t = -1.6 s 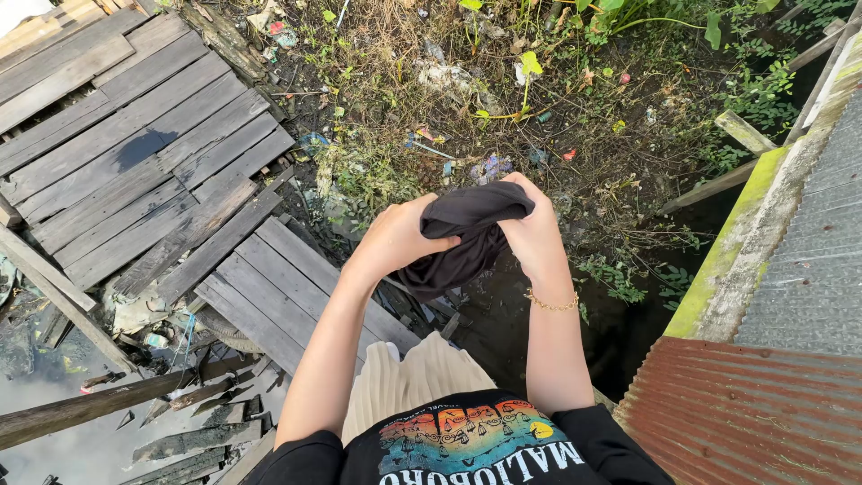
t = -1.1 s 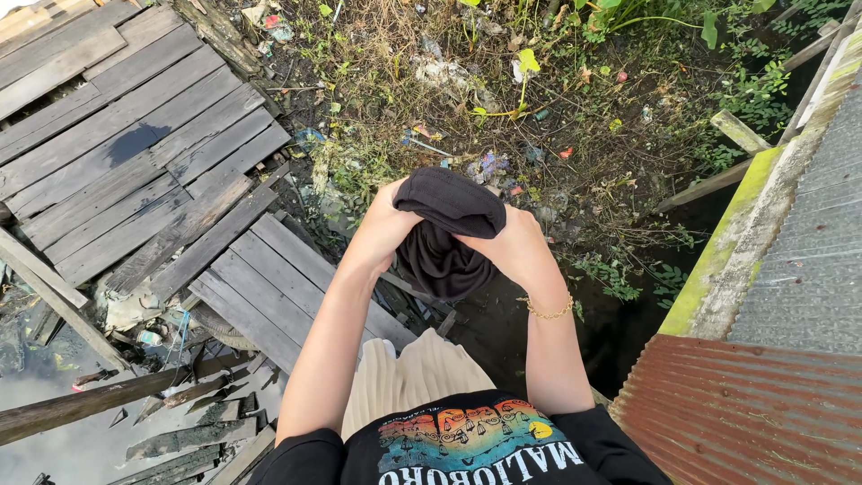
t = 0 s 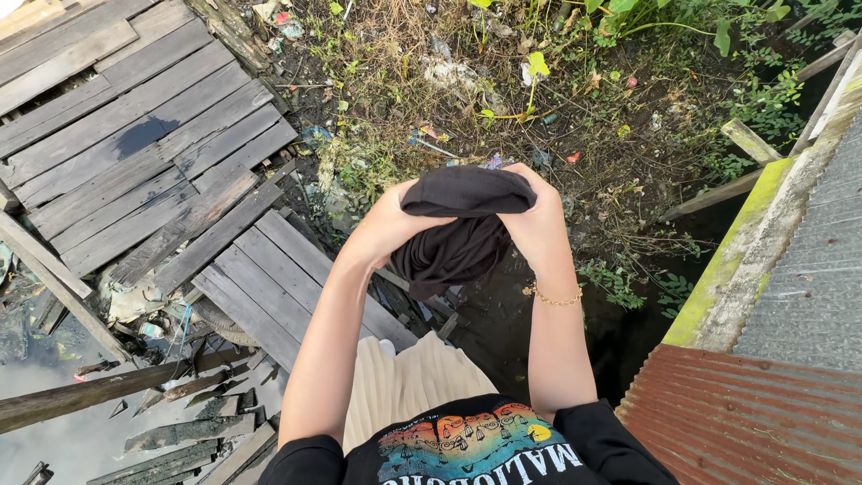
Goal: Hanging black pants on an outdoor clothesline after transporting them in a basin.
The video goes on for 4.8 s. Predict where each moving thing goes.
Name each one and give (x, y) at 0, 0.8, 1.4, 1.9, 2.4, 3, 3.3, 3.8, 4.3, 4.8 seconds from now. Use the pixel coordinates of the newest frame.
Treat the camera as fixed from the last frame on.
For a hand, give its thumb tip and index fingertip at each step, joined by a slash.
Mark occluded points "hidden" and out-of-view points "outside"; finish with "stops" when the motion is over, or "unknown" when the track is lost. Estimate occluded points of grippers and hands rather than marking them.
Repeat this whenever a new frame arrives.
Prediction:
black pants: (461, 226) (357, 178) (313, 162) (317, 151) (356, 138) (338, 153) (366, 149) (338, 131) (332, 124) (362, 123)
left hand: (453, 217)/(459, 193) (342, 167)/(356, 149) (298, 150)/(325, 133) (318, 126)/(335, 114) (308, 107)/(313, 108) (323, 109)/(335, 110) (322, 106)/(329, 105) (309, 72)/(324, 79) (319, 58)/(334, 70) (249, 31)/(265, 51)
right hand: (483, 199)/(489, 182) (384, 169)/(394, 136) (326, 142)/(339, 96) (363, 154)/(365, 145) (495, 122)/(514, 116) (385, 157)/(387, 149) (497, 117)/(493, 117) (497, 158)/(500, 147) (381, 119)/(384, 111) (517, 115)/(507, 121)

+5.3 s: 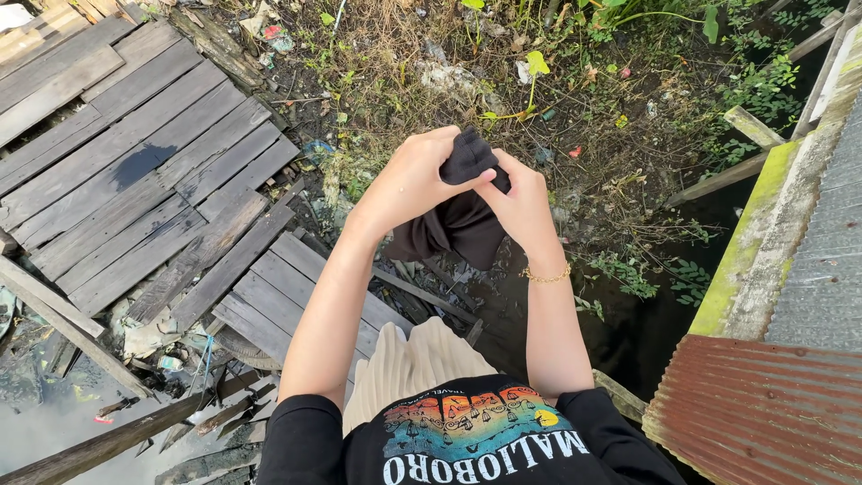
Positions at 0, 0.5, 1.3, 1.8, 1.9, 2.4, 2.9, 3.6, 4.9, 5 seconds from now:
black pants: (461, 209) (469, 196) (473, 192) (464, 146) (463, 142) (471, 141) (464, 155) (464, 169) (505, 189) (500, 191)
left hand: (491, 175)/(468, 159) (443, 199)/(426, 168) (415, 124)/(439, 120) (455, 66)/(476, 67) (460, 63)/(480, 66) (466, 82)/(478, 61) (465, 107)/(472, 86) (426, 128)/(428, 95) (493, 199)/(488, 161) (469, 192)/(465, 168)
right hand: (468, 183)/(476, 152) (493, 150)/(492, 151) (560, 170)/(553, 155) (501, 179)/(505, 156) (492, 174)/(498, 137) (525, 117)/(523, 112) (483, 161)/(484, 142) (486, 172)/(504, 127) (546, 169)/(543, 148) (544, 170)/(550, 138)

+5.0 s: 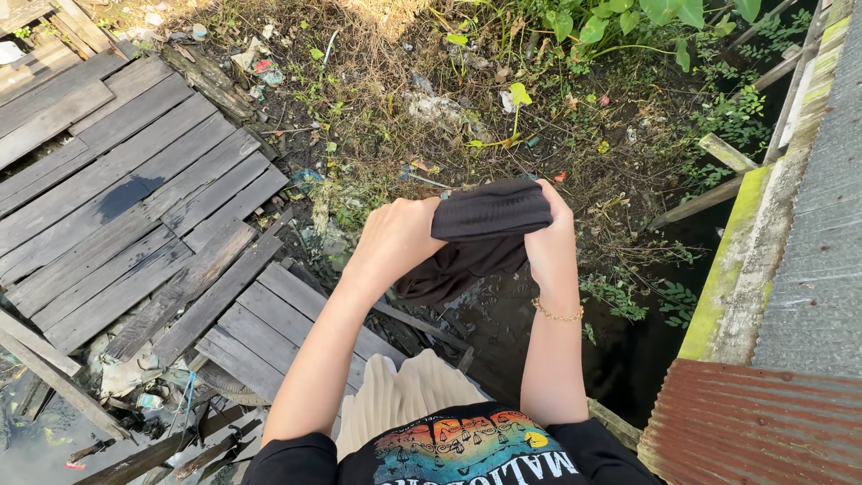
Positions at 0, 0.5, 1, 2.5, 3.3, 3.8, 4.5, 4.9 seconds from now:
black pants: (478, 236) (469, 240) (445, 238) (450, 244) (451, 243) (470, 245) (471, 251) (453, 244)
left hand: (447, 240)/(442, 216) (466, 229)/(468, 206) (428, 195)/(429, 167) (432, 197)/(435, 170) (437, 212)/(437, 181) (447, 238)/(434, 218) (461, 254)/(452, 221) (436, 206)/(432, 177)
right hand: (521, 213)/(525, 183) (494, 230)/(491, 201) (462, 245)/(484, 201) (464, 255)/(476, 198) (470, 260)/(494, 206) (499, 233)/(496, 191) (510, 240)/(514, 191) (475, 245)/(483, 206)

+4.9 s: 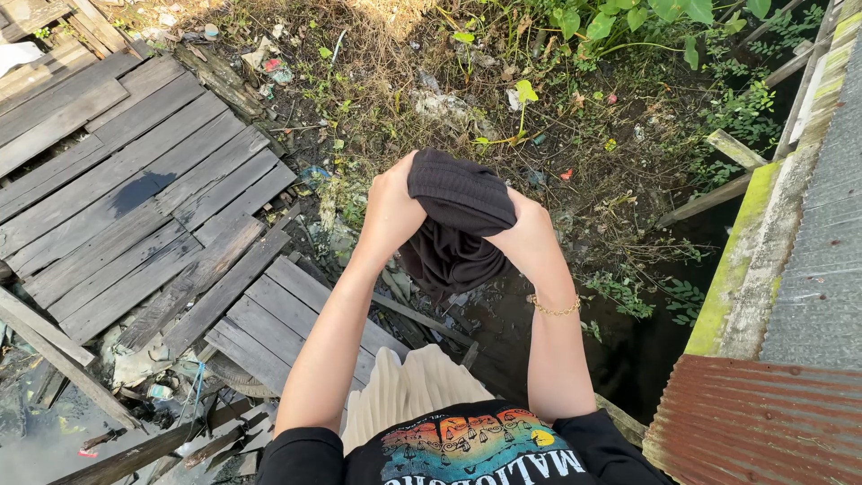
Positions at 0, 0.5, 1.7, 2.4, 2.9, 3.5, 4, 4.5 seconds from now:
black pants: (455, 222) (476, 231) (440, 215) (443, 208) (430, 210) (467, 202) (444, 192) (430, 206)
left hand: (439, 184)/(435, 156) (466, 243)/(474, 219) (455, 198)/(459, 185) (429, 174)/(425, 160) (442, 186)/(438, 173) (399, 151)/(380, 140) (462, 149)/(448, 135) (411, 172)/(387, 140)
right hand: (477, 224)/(485, 186) (505, 206)/(508, 175) (495, 210)/(499, 218) (601, 180)/(614, 190) (461, 211)/(470, 210) (642, 180)/(635, 187) (469, 206)/(483, 182) (514, 177)/(516, 171)

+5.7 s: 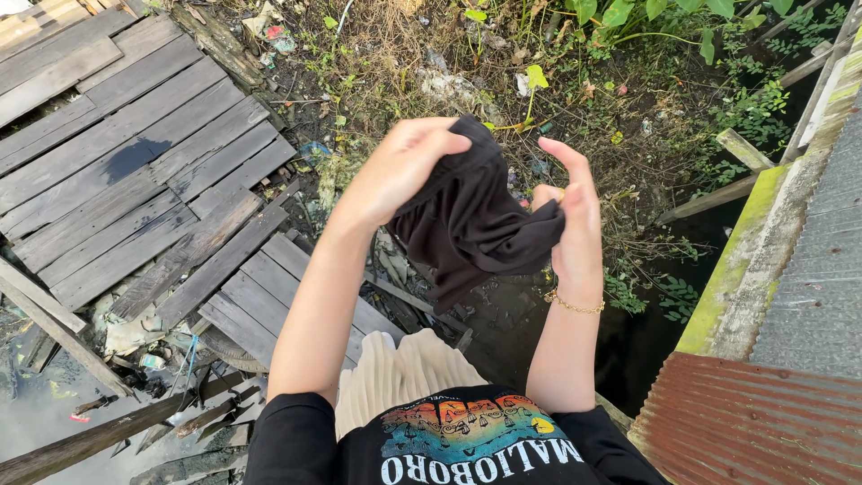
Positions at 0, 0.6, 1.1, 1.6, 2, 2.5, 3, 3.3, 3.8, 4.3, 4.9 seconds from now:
black pants: (469, 216) (491, 212) (476, 186) (444, 220) (322, 267) (150, 278) outside outside outside outside outside
left hand: (461, 142)/(483, 143) (424, 270)/(399, 213) (472, 271)/(418, 211) (374, 234)/(377, 222) (273, 266)/(277, 248) (115, 280)/(102, 260) outside outside outside outside outside
right hand: (571, 183)/(551, 159) (531, 181)/(546, 156) (570, 167)/(545, 151) (527, 178)/(515, 169) (372, 243)/(353, 225) (200, 271)/(166, 250) (30, 190)/outside outside outside outside outside

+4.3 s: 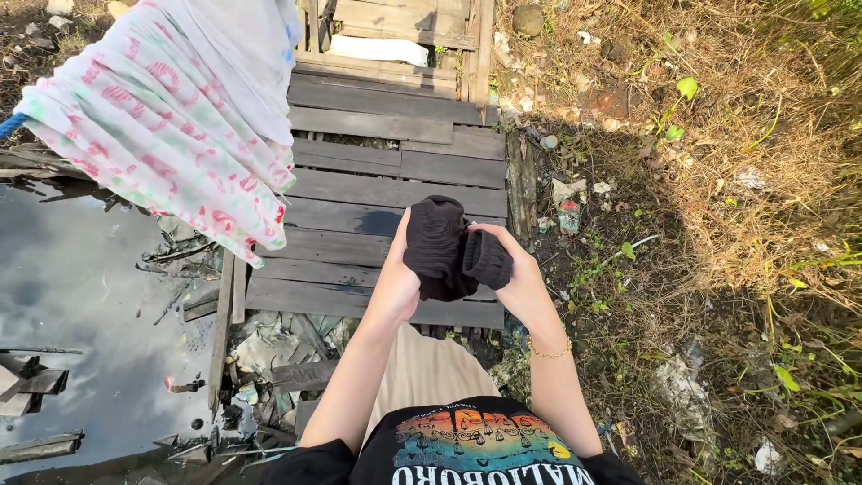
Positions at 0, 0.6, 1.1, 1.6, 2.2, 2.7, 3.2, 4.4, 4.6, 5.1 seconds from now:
black pants: (448, 248) (464, 136) (475, 48) outside outside outside outside outside outside outside
left hand: (438, 244)/(424, 201) (453, 115)/(446, 93) (458, 26)/(453, 7) outside outside outside outside outside outside outside
right hand: (471, 270)/(470, 232) (494, 136)/(493, 119) (504, 41)/(503, 40) outside outside outside outside outside outside outside

